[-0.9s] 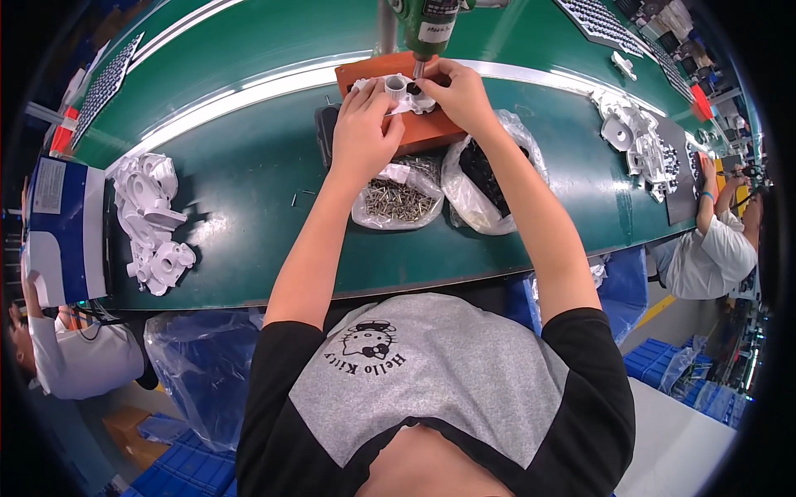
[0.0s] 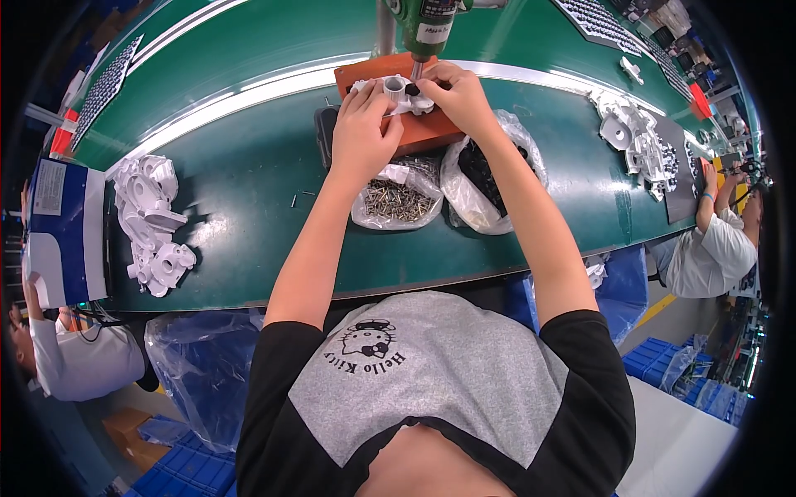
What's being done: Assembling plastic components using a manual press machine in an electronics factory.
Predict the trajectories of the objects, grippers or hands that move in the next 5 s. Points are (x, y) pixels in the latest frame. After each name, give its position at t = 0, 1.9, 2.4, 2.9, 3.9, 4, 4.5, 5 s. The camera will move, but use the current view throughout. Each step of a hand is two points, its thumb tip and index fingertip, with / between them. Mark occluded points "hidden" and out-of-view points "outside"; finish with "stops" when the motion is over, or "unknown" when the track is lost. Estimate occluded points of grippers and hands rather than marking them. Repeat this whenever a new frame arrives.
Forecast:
white plastic housing: hidden hidden hidden (397, 96) (385, 82) (391, 81) (400, 88) (427, 93)
metal press lever: hidden hidden hidden hidden hidden hidden (542, 71) (512, 2)

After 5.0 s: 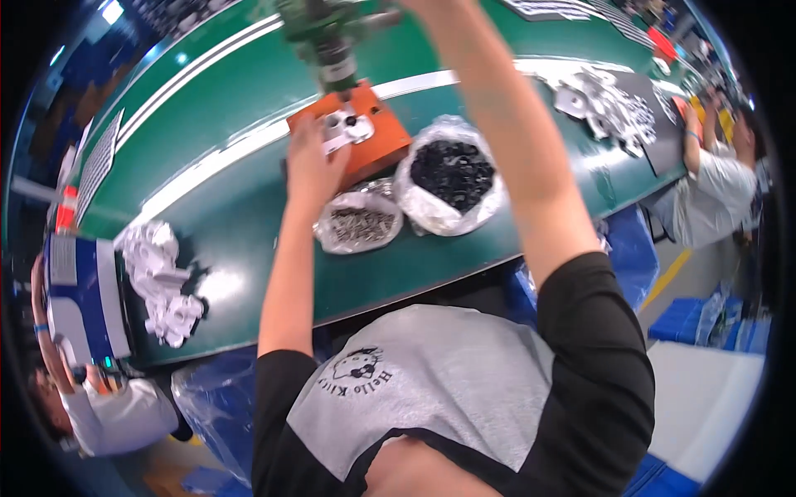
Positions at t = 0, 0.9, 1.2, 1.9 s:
white plastic housing: (341, 128) (169, 146) stops
white plastic housing: hidden (144, 262) (147, 261) (284, 204)
white plastic bracket: hidden (552, 80) (558, 84) (419, 206)
left hand: (329, 148)/(310, 124) (183, 241)/(157, 236) (166, 271)/(150, 260) (280, 197)/(269, 191)
right hand: outside (549, 92)/(563, 76) (556, 97)/(567, 92) (428, 190)/(411, 166)

